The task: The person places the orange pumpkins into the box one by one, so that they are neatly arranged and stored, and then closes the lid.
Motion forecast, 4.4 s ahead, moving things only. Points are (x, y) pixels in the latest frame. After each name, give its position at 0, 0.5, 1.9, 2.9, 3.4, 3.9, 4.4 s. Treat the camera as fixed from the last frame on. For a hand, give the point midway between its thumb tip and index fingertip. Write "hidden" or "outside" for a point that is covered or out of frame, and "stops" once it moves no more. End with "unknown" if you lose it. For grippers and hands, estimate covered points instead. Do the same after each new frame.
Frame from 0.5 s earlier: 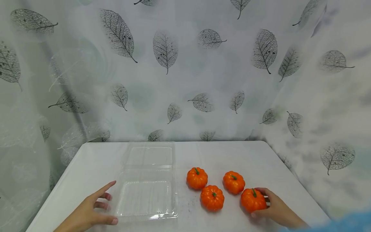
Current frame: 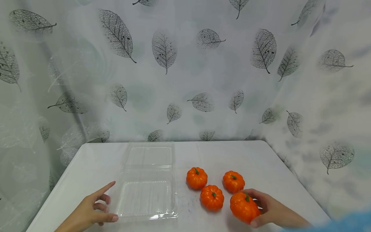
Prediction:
small orange pumpkin: (245, 208) (219, 207) (157, 180) (150, 188) stops
right hand: (245, 203) (222, 202) (163, 179) (156, 186) (155, 189) (157, 188) (159, 188)

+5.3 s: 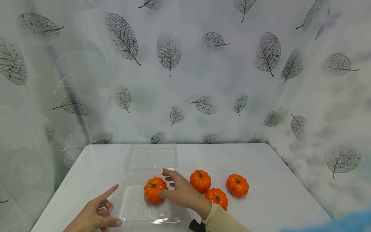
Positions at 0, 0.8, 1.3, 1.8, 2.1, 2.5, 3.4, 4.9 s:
small orange pumpkin: (155, 190) (155, 190) (153, 190) (143, 191) stops
right hand: (161, 181) (170, 189) (168, 186) (159, 188) (160, 187) (169, 181) (214, 159) (217, 197)

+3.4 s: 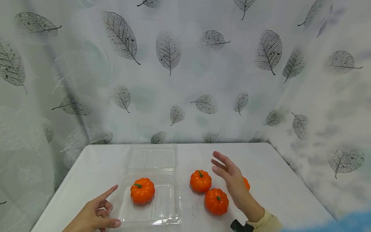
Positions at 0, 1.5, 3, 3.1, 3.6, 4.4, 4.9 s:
small orange pumpkin: (216, 202) (216, 202) (214, 204) (213, 205) (204, 206) (188, 197) (181, 184)
right hand: (214, 159) (218, 197) (217, 204) (216, 205) (207, 204) (194, 194) (187, 184)

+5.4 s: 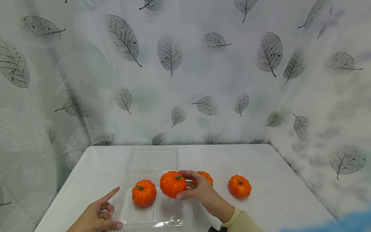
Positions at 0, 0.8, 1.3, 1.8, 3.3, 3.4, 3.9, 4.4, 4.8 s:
small orange pumpkin: (173, 184) (166, 190) stops
right hand: (179, 183) (170, 191) (168, 192) (168, 191) (171, 186) (173, 183) (193, 174) (207, 175) (206, 179)

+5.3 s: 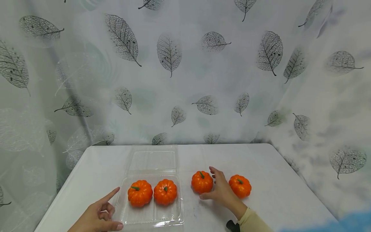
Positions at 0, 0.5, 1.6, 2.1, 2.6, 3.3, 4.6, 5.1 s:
small orange pumpkin: (202, 182) (202, 182) (201, 181) (198, 177) (186, 179) (168, 186) (143, 211) (142, 212)
right hand: (205, 182) (205, 182) (203, 180) (202, 177) (190, 178) (174, 184) (150, 207) (149, 208)

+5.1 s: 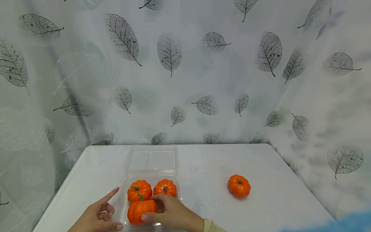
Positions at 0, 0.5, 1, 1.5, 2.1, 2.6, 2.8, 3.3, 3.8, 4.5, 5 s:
small orange pumpkin: (142, 211) (141, 211) (138, 212) (134, 213) stops
right hand: (148, 208) (149, 207) (148, 208) (143, 212) (143, 212) (145, 211) (144, 211) (142, 212) (151, 206) (202, 188) (236, 174)

